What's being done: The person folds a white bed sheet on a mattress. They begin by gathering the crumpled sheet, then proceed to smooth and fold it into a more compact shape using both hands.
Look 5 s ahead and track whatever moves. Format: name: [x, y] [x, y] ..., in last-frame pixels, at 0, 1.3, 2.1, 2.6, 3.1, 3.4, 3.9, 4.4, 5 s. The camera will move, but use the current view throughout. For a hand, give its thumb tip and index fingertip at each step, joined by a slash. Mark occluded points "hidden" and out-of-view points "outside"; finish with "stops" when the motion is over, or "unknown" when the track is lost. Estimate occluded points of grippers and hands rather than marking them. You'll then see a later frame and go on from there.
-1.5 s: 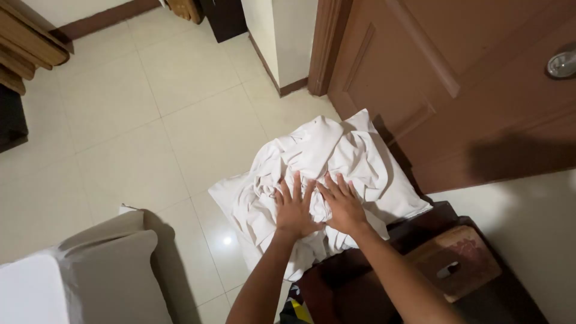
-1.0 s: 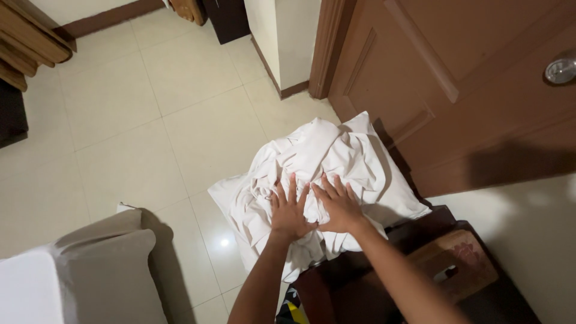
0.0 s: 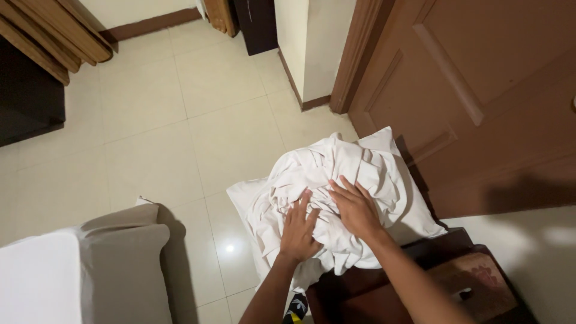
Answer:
white bed sheet: [328, 202] [324, 202] [321, 206] [323, 208] [322, 210] [321, 213] [321, 212] stops
left hand: [320, 241]/[318, 209] [311, 183]/[307, 161] [316, 213]/[316, 201] [329, 233]/[317, 199] [326, 235]/[316, 205] [326, 249]/[311, 193] [323, 242]/[305, 196] [317, 238]/[304, 196] [324, 248]/[305, 195]
right hand: [335, 200]/[330, 192] [326, 219]/[324, 197] [329, 219]/[327, 198] [332, 222]/[332, 199] [333, 240]/[313, 193] [330, 243]/[316, 196] [346, 244]/[314, 194] [330, 223]/[316, 193] [330, 232]/[313, 191]

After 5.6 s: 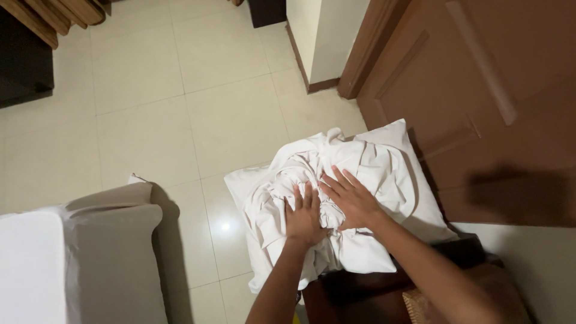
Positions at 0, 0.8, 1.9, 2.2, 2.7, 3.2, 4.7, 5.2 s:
white bed sheet: [328, 202] [317, 210] [153, 317] outside outside outside outside outside
left hand: [329, 231]/[313, 188] [309, 236]/[306, 201] outside/[119, 307] outside outside outside outside outside
right hand: [340, 230]/[322, 182] [336, 219]/[317, 197] [186, 301]/[139, 292] outside outside outside outside outside

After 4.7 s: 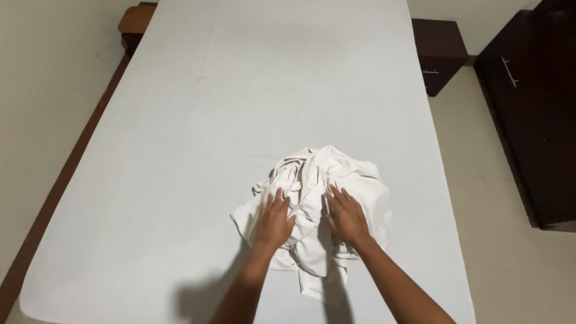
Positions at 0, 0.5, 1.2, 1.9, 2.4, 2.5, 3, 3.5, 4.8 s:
white bed sheet: [313, 212] [314, 206] [307, 211] [316, 253] [353, 294] [357, 293] [363, 262] [377, 240] [444, 232]
left hand: [295, 217]/[288, 197] [305, 203]/[303, 204] [312, 210]/[311, 204] [358, 274]/[359, 264] outside outside [434, 275]/[442, 254] [440, 226]/[444, 214] [539, 228]/[538, 216]
right hand: [329, 218]/[326, 194] [321, 205]/[316, 196] [326, 210]/[325, 205] [396, 274]/[396, 271] outside outside [515, 288]/[511, 278] [509, 229]/[503, 221] [553, 222]/[546, 215]

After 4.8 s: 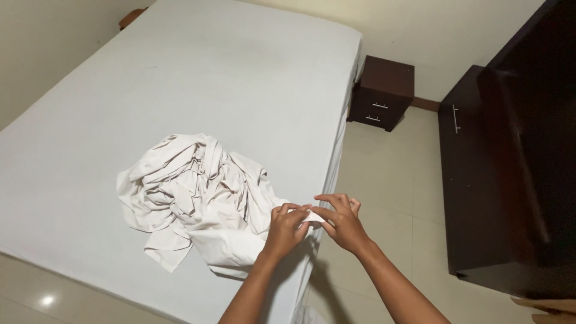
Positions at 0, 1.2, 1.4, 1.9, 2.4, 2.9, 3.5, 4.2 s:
white bed sheet: [202, 200] [227, 166] [230, 158] [232, 142] [230, 129] [226, 120] [225, 85] [230, 74]
left hand: [306, 225]/[308, 214] [312, 152]/[312, 138] [309, 139]/[308, 129] [301, 122]/[298, 111] [298, 90]/[294, 82] [294, 73]/[287, 62] [261, 51]/[258, 41] [249, 43]/[238, 31]
right hand: [321, 223]/[312, 213] [325, 143]/[316, 136] [318, 139]/[307, 126] [309, 103]/[299, 99] [299, 74]/[291, 69] [296, 69]/[288, 64] [283, 33]/[276, 28] [263, 18]/[255, 11]

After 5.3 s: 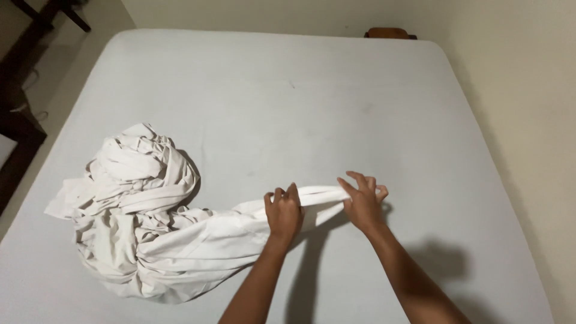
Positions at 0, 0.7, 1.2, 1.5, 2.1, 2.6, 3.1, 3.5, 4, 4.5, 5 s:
white bed sheet: [164, 223] [176, 219] [173, 217] [174, 214] [173, 214] [181, 212] [180, 211] [184, 206] [189, 206] [193, 204] [197, 203]
left hand: [294, 202]/[291, 185] [291, 206]/[293, 194] [289, 215]/[293, 195] [297, 216]/[301, 197] [299, 218]/[307, 200] [268, 220]/[272, 202] [290, 215]/[294, 197] [260, 212]/[263, 197] [288, 209]/[293, 193] [252, 208]/[253, 192] [302, 210]/[303, 187]
right hand: [349, 202]/[339, 183] [364, 201]/[359, 188] [331, 222]/[333, 197] [326, 209]/[318, 199] [322, 222]/[312, 196] [355, 212]/[344, 193] [317, 214]/[308, 198] [341, 209]/[333, 194] [309, 210]/[303, 197] [337, 208]/[332, 198] [321, 218]/[309, 189]

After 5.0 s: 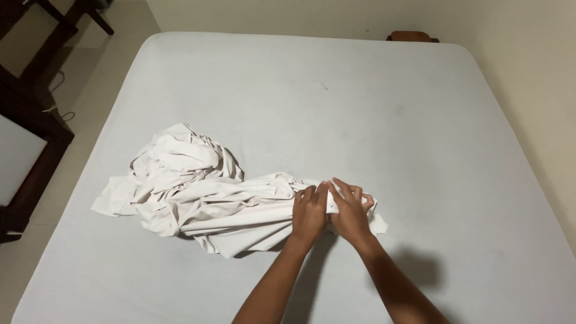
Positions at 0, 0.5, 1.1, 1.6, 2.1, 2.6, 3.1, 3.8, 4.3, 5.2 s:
white bed sheet: [218, 196] [215, 194] [218, 192] [218, 191] [230, 192] [236, 199] [231, 195] [221, 201] [220, 198] [236, 212]
left hand: [321, 205]/[322, 183] [276, 201]/[278, 184] [315, 200]/[318, 178] [269, 192]/[268, 176] [316, 200]/[320, 179] [273, 198]/[273, 183] [303, 209]/[304, 197] [239, 199]/[238, 185] [307, 228]/[303, 203] [259, 240]/[253, 210]
right hand: [339, 214]/[328, 185] [373, 208]/[361, 185] [341, 213]/[329, 188] [371, 209]/[359, 186] [336, 210]/[329, 182] [356, 213]/[346, 189] [315, 216]/[311, 189] [334, 214]/[319, 200] [329, 214]/[320, 192] [262, 255]/[256, 211]

